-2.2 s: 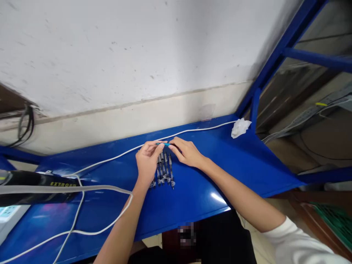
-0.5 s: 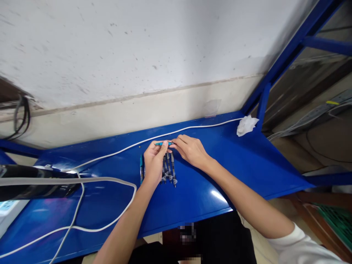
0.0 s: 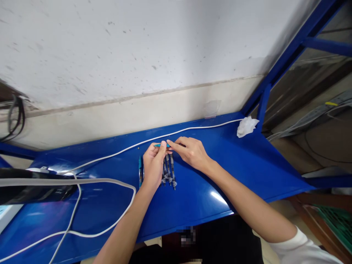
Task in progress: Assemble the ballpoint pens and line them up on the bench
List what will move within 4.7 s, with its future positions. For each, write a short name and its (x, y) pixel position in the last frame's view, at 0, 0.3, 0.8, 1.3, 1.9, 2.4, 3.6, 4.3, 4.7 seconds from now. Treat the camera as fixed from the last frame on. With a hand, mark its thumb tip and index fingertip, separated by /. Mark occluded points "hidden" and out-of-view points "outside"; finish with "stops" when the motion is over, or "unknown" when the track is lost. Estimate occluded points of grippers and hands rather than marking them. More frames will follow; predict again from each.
blue ballpoint pen: (168, 146) (169, 144) (168, 145) (157, 141) (153, 140) (156, 141) (167, 144) stops
left hand: (166, 142)/(167, 146) (170, 145)/(167, 141) (167, 143)/(167, 146) (157, 139)/(157, 141) (151, 138)/(152, 139) (154, 139)/(157, 139) (169, 146)/(167, 142) stops

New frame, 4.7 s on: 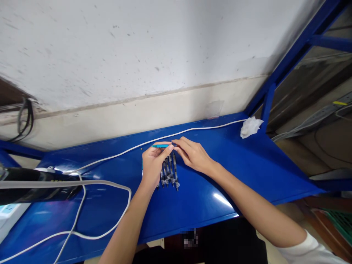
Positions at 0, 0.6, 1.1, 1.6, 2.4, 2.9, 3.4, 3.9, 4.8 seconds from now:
blue ballpoint pen: (170, 146) (170, 146) (170, 146) (170, 146) (170, 148) (189, 138) (200, 143) stops
left hand: (173, 147)/(170, 144) (173, 147)/(169, 144) (172, 147)/(169, 143) (172, 146)/(169, 142) (171, 147)/(171, 145) (188, 197)/(190, 190) (191, 232)/(187, 226) (179, 223)/(179, 219) (180, 223)/(180, 220)
right hand: (176, 150)/(172, 145) (176, 150)/(173, 147) (176, 149)/(174, 148) (175, 151)/(174, 148) (172, 152)/(176, 155) (193, 124)/(192, 130) (205, 123)/(207, 136) (209, 125)/(210, 134) (207, 127)/(209, 135)

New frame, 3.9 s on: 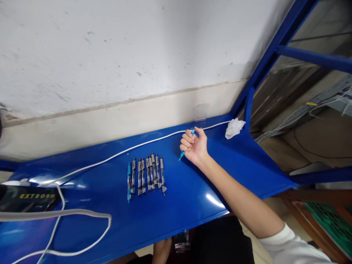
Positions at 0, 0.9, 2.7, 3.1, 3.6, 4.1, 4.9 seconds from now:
blue ballpoint pen: (187, 145) (186, 146) (169, 159) (170, 169) (163, 175) stops
left hand: (170, 228)/(171, 223) (171, 228)/(172, 225) (168, 254)/(178, 245) (133, 195)/(131, 186) (135, 187)/(136, 177) (133, 187)/(132, 182) (136, 188)/(135, 182)
right hand: (193, 127)/(194, 137) (192, 129)/(194, 137) (163, 159)/(169, 162) (165, 169)/(172, 172) (157, 176)/(167, 177) (156, 167)/(161, 169) (190, 229)/(186, 220)

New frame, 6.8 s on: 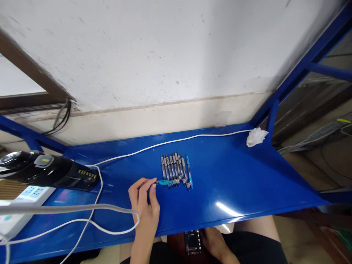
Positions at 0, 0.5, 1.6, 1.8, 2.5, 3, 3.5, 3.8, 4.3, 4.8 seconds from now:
blue ballpoint pen: (156, 183) (154, 181) (155, 176) (159, 141) (174, 142) (179, 146) (178, 148) (181, 145) (181, 147) (174, 147)
left hand: (152, 186)/(155, 180) (155, 187)/(156, 181) (162, 171)/(161, 167) (168, 143)/(163, 138) (174, 142)/(177, 139) (171, 141)/(174, 139) (170, 142)/(168, 145) (173, 143)/(173, 138) (176, 143)/(172, 148) (169, 141)/(167, 149)
right hand: (202, 232)/(198, 229) (201, 237)/(198, 228) (204, 232)/(199, 230) (203, 245)/(197, 237) (180, 143)/(175, 144) (183, 152)/(180, 152) (183, 152)/(180, 155) (185, 150)/(182, 150) (184, 150)/(181, 150) (185, 150)/(185, 150)

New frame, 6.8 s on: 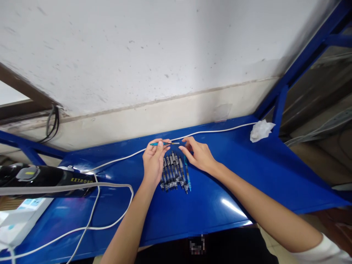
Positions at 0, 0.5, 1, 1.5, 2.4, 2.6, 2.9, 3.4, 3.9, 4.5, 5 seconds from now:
blue ballpoint pen: (166, 144) (170, 146) (178, 148) (177, 149) stops
left hand: (163, 141)/(161, 141) (169, 144)/(168, 142) (178, 149)/(176, 144) (179, 150)/(176, 146) (178, 149)/(176, 147) (178, 149)/(176, 147) (178, 150)/(177, 148) (178, 149)/(176, 147) stops
right hand: (181, 148)/(182, 142) (181, 149)/(183, 150) (180, 153)/(182, 150) (180, 153)/(180, 152) stops

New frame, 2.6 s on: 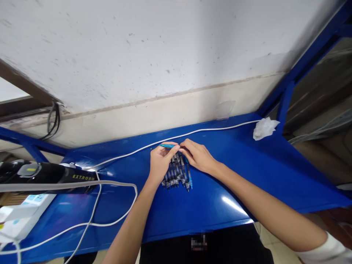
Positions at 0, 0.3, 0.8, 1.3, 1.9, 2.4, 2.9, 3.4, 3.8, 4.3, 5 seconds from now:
blue ballpoint pen: (178, 147) (177, 148) (177, 147) (177, 147) (177, 146) (176, 146) (176, 147) (176, 147) (193, 143) (206, 144) (206, 142)
left hand: (179, 147)/(177, 145) (180, 148)/(178, 145) (179, 147)/(177, 145) (179, 147)/(177, 145) (178, 146)/(177, 144) (177, 145)/(176, 144) (175, 145)/(175, 144) (174, 144)/(174, 143) (168, 143)/(175, 144) (166, 152)/(161, 151) (161, 158)/(164, 151)
right hand: (181, 151)/(180, 150) (181, 150)/(181, 150) (181, 150)/(180, 151) (181, 151)/(180, 149) (181, 151)/(181, 149) (181, 149)/(180, 151) (180, 151)/(180, 151) (179, 148)/(181, 153) (196, 127)/(197, 133) (211, 125)/(214, 136) (210, 123)/(214, 134)

